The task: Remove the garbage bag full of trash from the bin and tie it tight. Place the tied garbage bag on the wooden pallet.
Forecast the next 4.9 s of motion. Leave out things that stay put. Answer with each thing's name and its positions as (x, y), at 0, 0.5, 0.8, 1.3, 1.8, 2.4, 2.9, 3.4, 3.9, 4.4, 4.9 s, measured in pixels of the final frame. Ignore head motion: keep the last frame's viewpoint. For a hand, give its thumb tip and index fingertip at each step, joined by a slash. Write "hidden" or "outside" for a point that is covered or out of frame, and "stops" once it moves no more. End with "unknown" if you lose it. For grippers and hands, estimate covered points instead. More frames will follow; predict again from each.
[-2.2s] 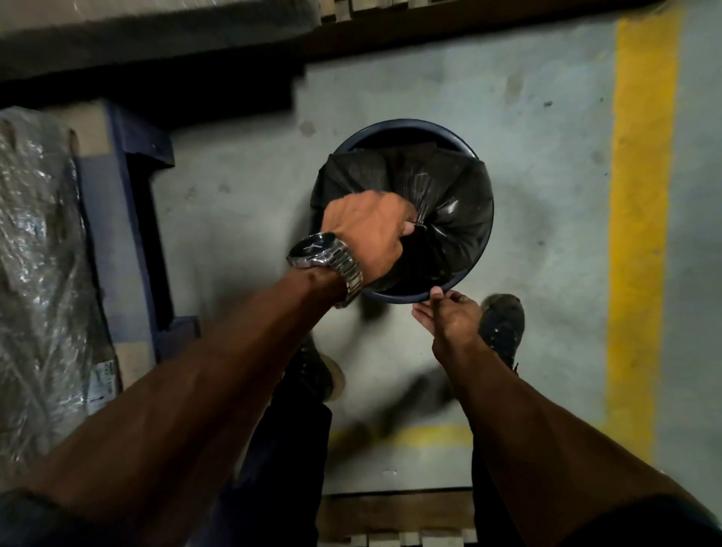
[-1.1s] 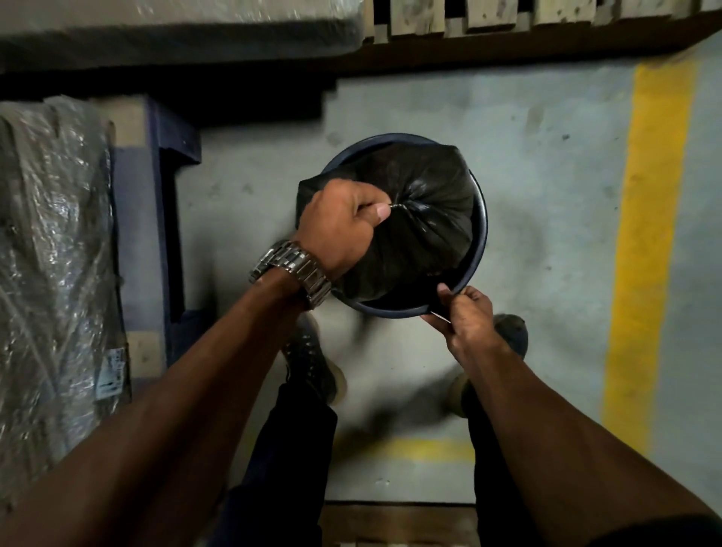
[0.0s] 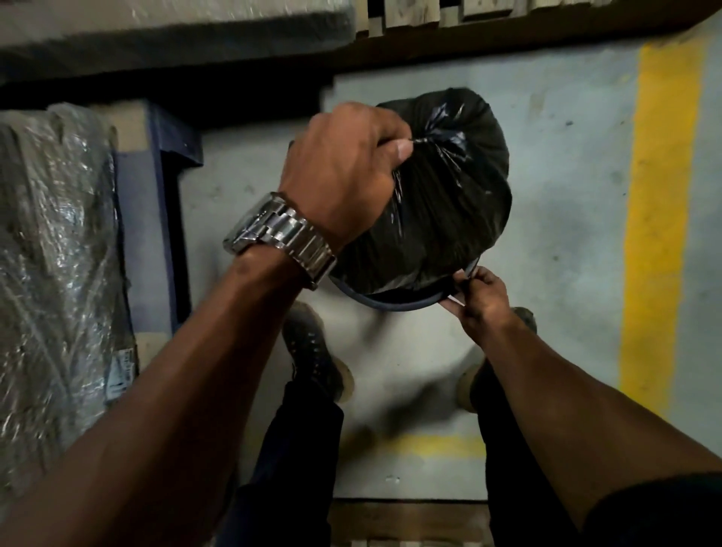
full tied black garbage bag: (420, 192) (426, 124) (466, 133) (539, 108) (633, 117) hidden hidden outside outside outside outside
round dark trash bin: (400, 254) (454, 224) (442, 198) stops
left hand: (411, 132)/(410, 146) (414, 70)/(418, 88) (444, 84)/(452, 107) (473, 65)/(477, 99) (488, 152)/(503, 104) (471, 145)/(487, 112) (240, 287)/(251, 265) (150, 516)/(159, 486) outside outside outside/(170, 542)
right hand: (455, 274)/(459, 276) (474, 253)/(476, 247) (590, 116)/(602, 91) (511, 124)/(523, 19) (547, 130)/(539, 53) (543, 66)/(528, 53) (270, 241)/(271, 241) (137, 521)/(152, 491) outside outside/(166, 542) outside/(169, 516)

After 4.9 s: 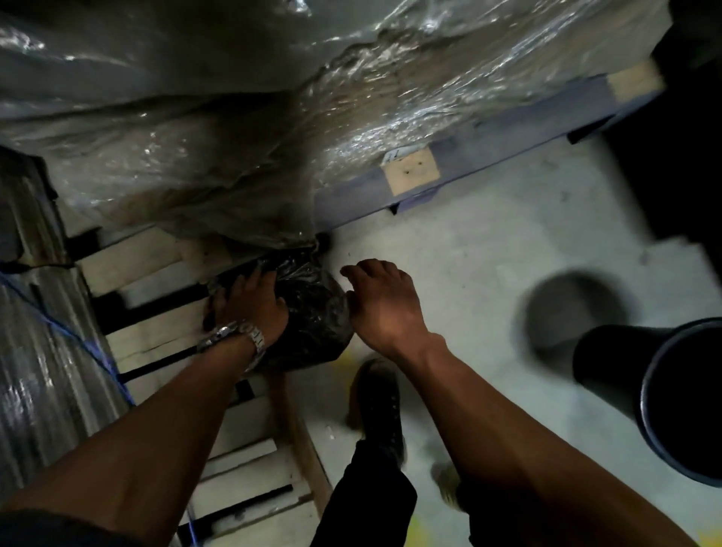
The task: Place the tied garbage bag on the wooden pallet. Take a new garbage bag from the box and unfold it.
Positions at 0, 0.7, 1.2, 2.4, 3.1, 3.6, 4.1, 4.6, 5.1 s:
full tied black garbage bag: (299, 314) outside stops
left hand: (280, 296)/(269, 268) (672, 232)/(650, 197) outside outside outside outside outside outside outside
right hand: (347, 299)/(346, 275) (708, 268)/(699, 234) outside outside outside outside outside outside outside

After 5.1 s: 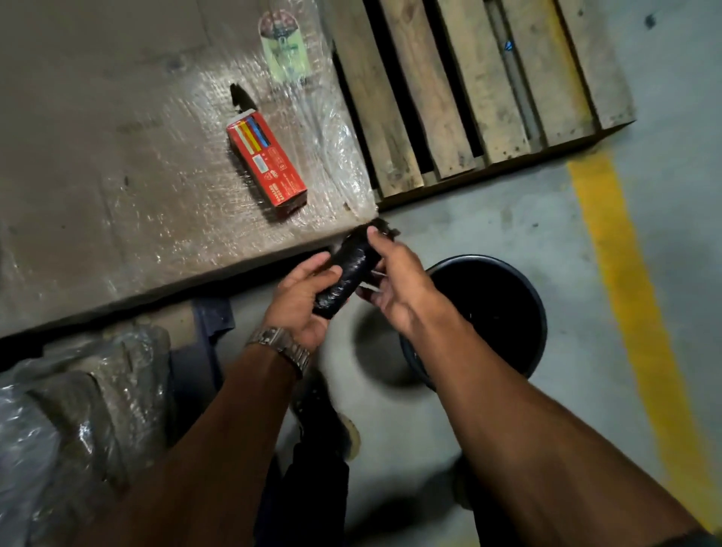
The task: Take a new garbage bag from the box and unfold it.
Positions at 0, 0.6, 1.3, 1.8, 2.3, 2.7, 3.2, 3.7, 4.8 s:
roll of black garbage bags: (352, 268) (523, 280) (543, 289) (527, 311) (517, 297) (619, 292) (634, 300) (639, 308) (650, 301)
empty black garbage bag: hidden hidden hidden hidden hidden hidden (510, 283) (491, 281) (493, 289)
left hand: (341, 272)/(335, 254) (499, 271)/(491, 270) (560, 294)/(497, 257) (497, 284)/(520, 288) (494, 260)/(490, 263) (508, 309)/(515, 232) (453, 250)/(458, 236) (417, 261)/(424, 245) (433, 266)/(437, 256)
right hand: (364, 233)/(358, 241) (516, 253)/(485, 250) (547, 254)/(487, 263) (536, 263)/(517, 261) (521, 258)/(514, 250) (562, 256)/(519, 251) (564, 285)/(543, 247) (573, 285)/(532, 255) (565, 281)/(539, 250)

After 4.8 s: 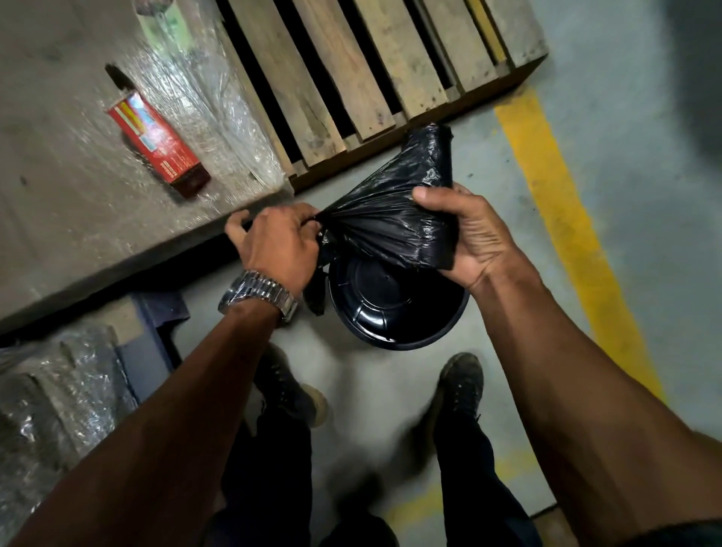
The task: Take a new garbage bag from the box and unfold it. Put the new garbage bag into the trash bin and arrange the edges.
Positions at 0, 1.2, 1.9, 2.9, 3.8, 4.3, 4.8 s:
roll of black garbage bags: (434, 197) (411, 211) (411, 220) (212, 144) (207, 154) stops
empty black garbage bag: (363, 226) (363, 235) (337, 239) (233, 252) (307, 263) (403, 321) (409, 317)
left hand: (309, 214)/(317, 205) (349, 223)/(349, 225) (276, 243)/(268, 250) (204, 268)/(202, 276) (291, 231)/(295, 237) (398, 252)/(402, 264) (393, 342)/(375, 291)
right hand: (406, 202)/(393, 180) (376, 215)/(376, 194) (387, 208)/(373, 194) (208, 146)/(209, 127) (313, 185)/(328, 210) (404, 328)/(407, 316) (429, 262)/(431, 259)

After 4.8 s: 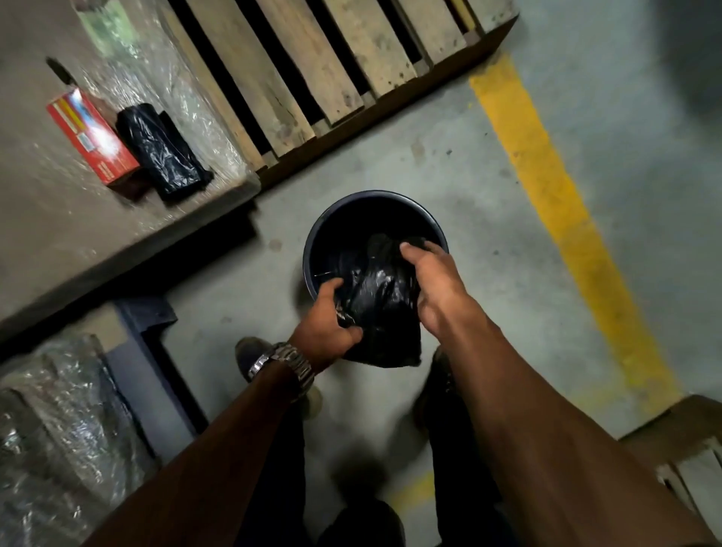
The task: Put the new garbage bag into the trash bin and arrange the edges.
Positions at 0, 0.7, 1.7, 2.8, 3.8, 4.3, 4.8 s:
empty black garbage bag: (380, 302) (350, 296) (390, 247) (372, 246) (370, 302) (370, 325) (398, 309)
left hand: (365, 329)/(345, 278) (342, 242)/(322, 238) (376, 261)/(378, 268) (260, 246)/(265, 239) unknown
right hand: (396, 244)/(400, 240) (365, 328)/(363, 282) (411, 219)/(410, 230) (487, 253)/(493, 237) unknown

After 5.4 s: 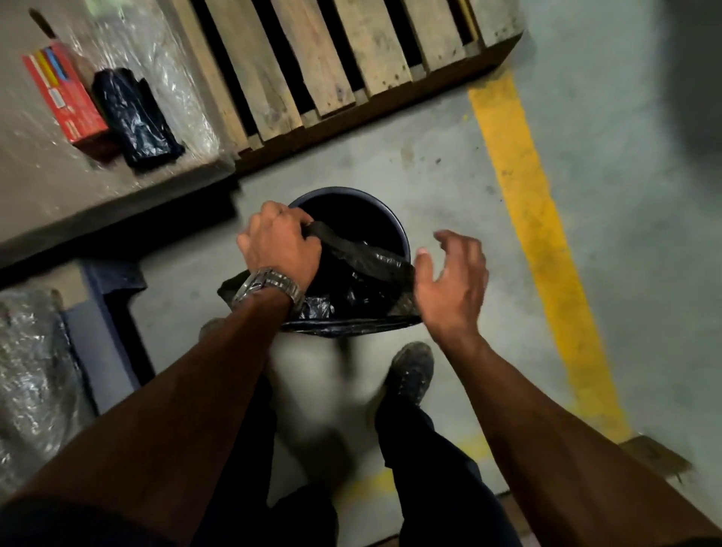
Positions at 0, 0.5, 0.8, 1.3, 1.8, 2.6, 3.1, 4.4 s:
empty black garbage bag: (344, 288) (338, 259) (337, 237) (345, 209) (339, 237) (337, 265) (341, 272) (344, 262)
left hand: (306, 235)/(310, 219) (305, 200)/(307, 195) (307, 157)/(310, 153) (328, 163)/(313, 151) (294, 229)/(276, 208) (274, 328)/(276, 320) (309, 353)/(307, 348) (260, 251)/(262, 266)
right hand: (423, 249)/(435, 235) (379, 241)/(393, 215) (378, 211)/(413, 172) (372, 189)/(399, 173) (389, 235)/(410, 219) (409, 324)/(400, 321) (375, 344)/(371, 338) (426, 255)/(421, 261)

